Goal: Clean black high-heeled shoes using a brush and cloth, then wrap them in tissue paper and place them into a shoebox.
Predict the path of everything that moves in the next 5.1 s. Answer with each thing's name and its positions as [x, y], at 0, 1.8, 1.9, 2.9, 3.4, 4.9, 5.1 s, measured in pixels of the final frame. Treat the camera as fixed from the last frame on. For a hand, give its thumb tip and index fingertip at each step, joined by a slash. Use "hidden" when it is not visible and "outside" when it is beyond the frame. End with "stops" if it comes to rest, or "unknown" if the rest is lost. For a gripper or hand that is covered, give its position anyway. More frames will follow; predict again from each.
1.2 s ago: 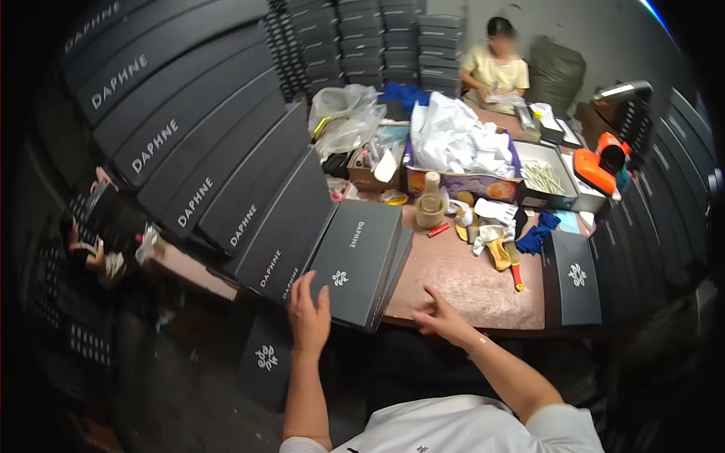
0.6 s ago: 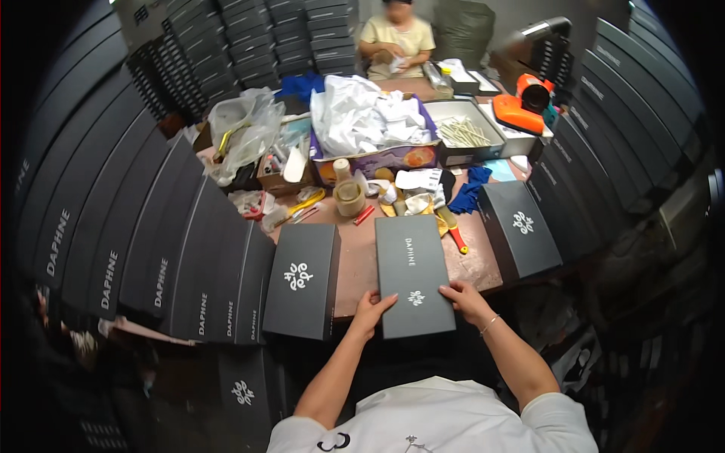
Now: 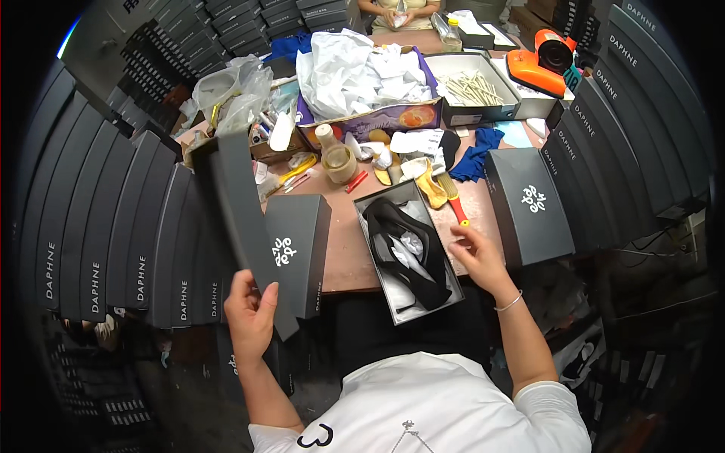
dark gray shoebox lid: [244, 232] [276, 255] stops
black high-heeled shoe: [417, 243] [367, 300] [367, 301] [352, 300] [365, 286] [357, 280] [355, 280]
crumpled white paper wad: [411, 243] [411, 243] [411, 243] [411, 243] [411, 243] [361, 268] [361, 261]
white foam toe insert: hidden hidden hidden [402, 247] [372, 266] hidden hidden
left hand: [274, 283]/[267, 275] [347, 288]/[371, 280] [346, 290]/[369, 282] [332, 290]/[365, 285] [357, 283]/[368, 274] [335, 277]/[363, 267] [353, 284]/[359, 267]
right hand: [450, 249]/[452, 230] [369, 280]/[370, 273] [368, 281]/[370, 275] [408, 260]/[398, 243] [378, 275]/[369, 256] [372, 272]/[369, 254] [370, 272]/[368, 256]

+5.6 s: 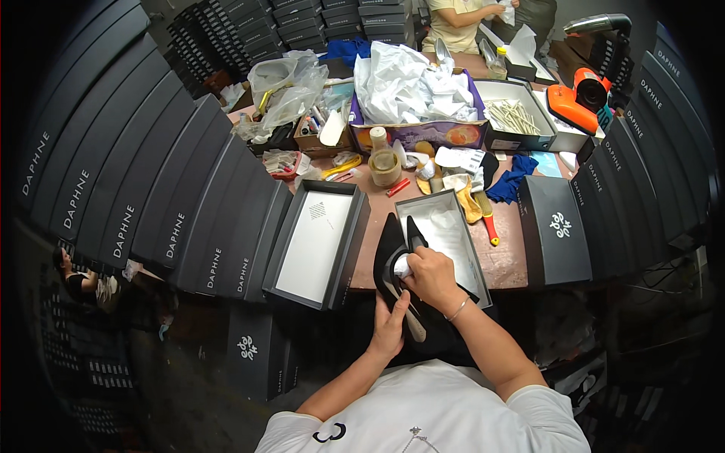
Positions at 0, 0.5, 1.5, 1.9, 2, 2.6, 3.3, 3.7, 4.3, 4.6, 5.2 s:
black high-heeled shoe: [398, 284] [412, 291] [386, 219] stops
black high-heeled shoe: [416, 237] [411, 242] [402, 255] [391, 278] [392, 280] [379, 283] [393, 295] [383, 284] [394, 293] [387, 294] [399, 295]
crumpled white paper wad: hidden hidden [413, 260] [436, 241] [437, 237] [444, 212] stops
white foam toe insert: hidden hidden hidden [388, 257] [389, 260] [376, 261] [385, 263] [401, 263] [399, 266] stops
left hand: [403, 292]/[399, 277] [407, 303]/[408, 287] [384, 253]/[419, 254] [365, 260]/[406, 266] [363, 262]/[405, 270] [352, 265]/[393, 269] [364, 271]/[397, 272] [357, 266]/[389, 263] [368, 276]/[395, 273] [361, 273]/[402, 282] [372, 265]/[406, 270]
right hand: [406, 275]/[414, 268] [400, 274]/[410, 235] [417, 291]/[419, 270] [432, 251]/[435, 234] [416, 262]/[419, 244] [442, 252]/[448, 247] [393, 274]/[390, 267] [423, 262]/[414, 253] [385, 284]/[384, 277] [433, 248]/[430, 232] [408, 269]/[405, 256]

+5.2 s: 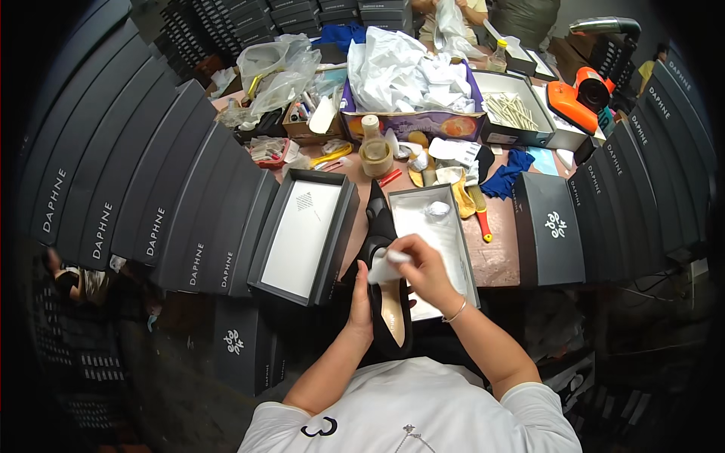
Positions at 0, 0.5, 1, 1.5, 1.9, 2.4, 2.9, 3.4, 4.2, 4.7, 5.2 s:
black high-heeled shoe: [389, 294] [385, 288] [380, 280] [386, 286] [403, 287] [398, 251] [401, 234] [388, 288] [380, 289] [394, 288] [409, 265]
yellow brush with red handle: [481, 213] [481, 213] [481, 213] [481, 213] [481, 213] [479, 213] [493, 215] [471, 218] [404, 278] [447, 222] [393, 322]
crumpled white paper wad: [437, 210] [437, 210] [441, 202] [383, 262] [401, 259] hidden hidden hidden hidden hidden hidden
left hand: [360, 261]/[396, 267] [376, 274]/[382, 259] [356, 260]/[395, 265] [381, 271]/[397, 268] [401, 289]/[423, 292] [386, 257]/[413, 249] [398, 230]/[416, 230] [396, 285]/[407, 275] [373, 315]/[356, 267] [328, 295]/[351, 276] [357, 275]/[392, 268]
right hand: [398, 267]/[395, 253] [392, 263]/[385, 247] [436, 211]/[434, 204] [389, 280]/[391, 265] [398, 261]/[404, 221] [480, 224]/[489, 222] [491, 229]/[496, 212] [454, 270]/[443, 255] [448, 241]/[444, 223] [442, 228]/[427, 226] [436, 303]/[424, 284]

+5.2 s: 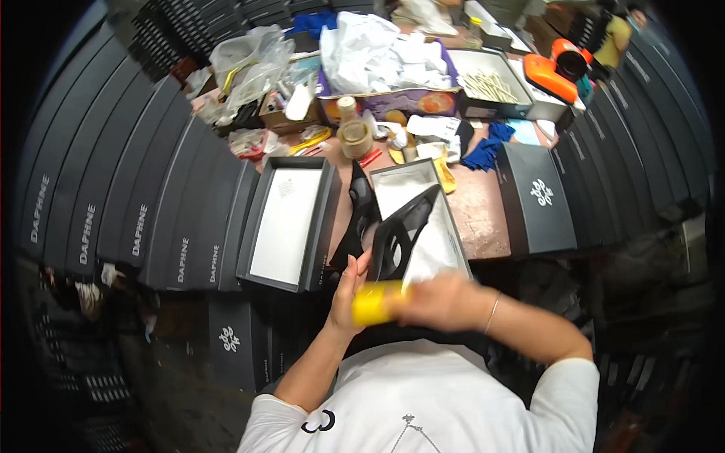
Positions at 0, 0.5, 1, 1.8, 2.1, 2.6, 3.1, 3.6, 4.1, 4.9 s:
black high-heeled shoe: [359, 219] [359, 219] [359, 219] [354, 215] [363, 236] [365, 234] [382, 260] [367, 265] [382, 273] [369, 251]
black high-heeled shoe: [397, 241] [389, 251] [371, 258] [264, 219] stops
yellow brush with red handle: [385, 300] [397, 276] [385, 264] [434, 221] [401, 237] [426, 256] [471, 183] [459, 175] [421, 194] [424, 172]
left hand: [344, 254]/[379, 245] [363, 307]/[355, 262] [349, 314]/[338, 272] [361, 237]/[358, 231] [349, 240]/[374, 231] [366, 244]/[382, 240] [382, 277]/[370, 249] [364, 282]/[337, 244] [328, 271]/[365, 262] [324, 262]/[363, 247]
right hand: [428, 277]/[414, 258] [435, 262]/[422, 247] [426, 262]/[416, 247] [430, 245]/[432, 220] [389, 260]/[389, 240] [437, 278]/[435, 253] [462, 216]/[458, 202] [444, 204]/[443, 189] [430, 197]/[408, 208] [430, 224]/[424, 214]

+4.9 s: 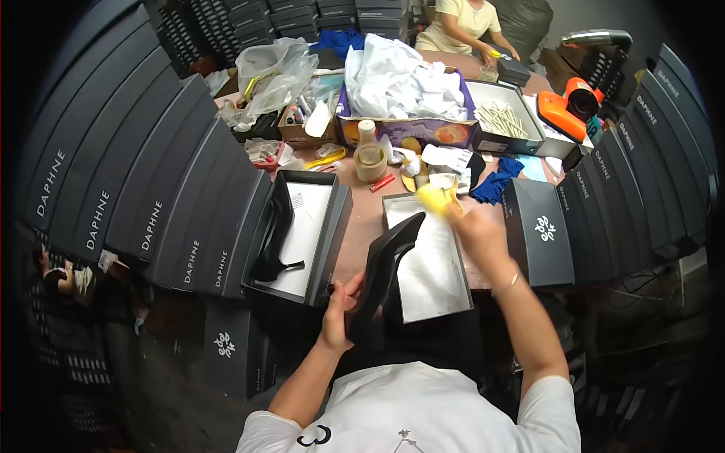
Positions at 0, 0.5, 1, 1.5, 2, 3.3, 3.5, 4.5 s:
black high-heeled shoe: [379, 273] [363, 232] [398, 217] [404, 221] [363, 249] [387, 293] [379, 301] [356, 285]
yellow brush with red handle: [438, 203] [422, 269] [434, 244] [380, 305] [419, 265] [480, 218] stops
small crumpled white paper scrap: hidden hidden hidden hidden hidden [406, 144] [406, 144] [374, 182]
left hand: [334, 280]/[372, 269] [328, 225]/[358, 212] [378, 249]/[395, 227] [358, 253]/[377, 248] [365, 259]/[376, 255] [354, 285]/[389, 285] [355, 281]/[381, 271] [330, 253]/[371, 268]
right hand: [439, 253]/[434, 243] [422, 298]/[423, 272] [421, 286]/[426, 253] [395, 320]/[388, 288] [432, 304]/[425, 277] [400, 258]/[402, 230] [383, 268]/[385, 243] [385, 189]/[378, 184]

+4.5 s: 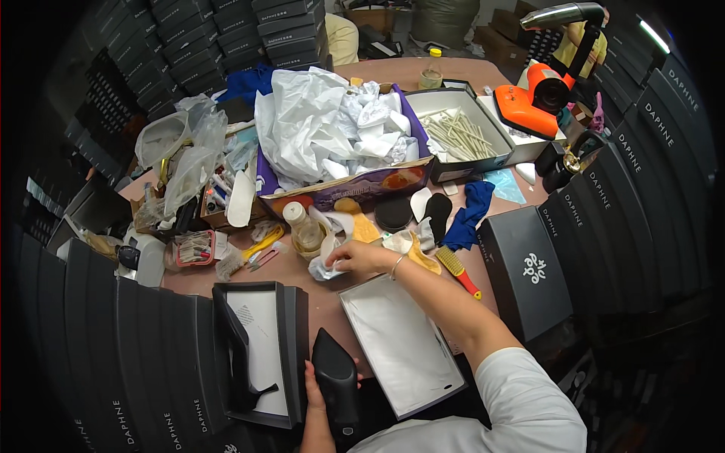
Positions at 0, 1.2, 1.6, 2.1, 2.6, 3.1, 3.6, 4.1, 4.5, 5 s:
black high-heeled shoe: [338, 385] [343, 373] [370, 418] [365, 425] [353, 397] [415, 332] stops
black high-heeled shoe: [237, 354] [237, 354] [237, 354] [237, 354] [237, 354] [235, 333] [235, 335] [381, 380] [372, 386] [347, 407]
small black cloth: [438, 215] [391, 220] [372, 391] [352, 378] [349, 382] [446, 262] [401, 200] [378, 355] [360, 386] [342, 413]
small crumpled white paper scrap: [323, 268] [311, 279] stops
left hand: [300, 360]/[348, 357] [302, 350]/[350, 333] [337, 389]/[372, 380] [324, 390]/[366, 386] [314, 353]/[338, 345] [256, 339]/[220, 322] [258, 364]/[238, 340] [399, 422]/[399, 395] [386, 436]/[376, 403] [313, 417]/[364, 406]
right hand: [339, 264]/[330, 258] [392, 226]/[388, 213] [365, 410]/[370, 406] [356, 406]/[365, 403] [361, 403]/[359, 400] [447, 268]/[447, 250] [405, 205]/[399, 193] [384, 376]/[396, 379] [369, 403]/[378, 403] [350, 427]/[349, 423]

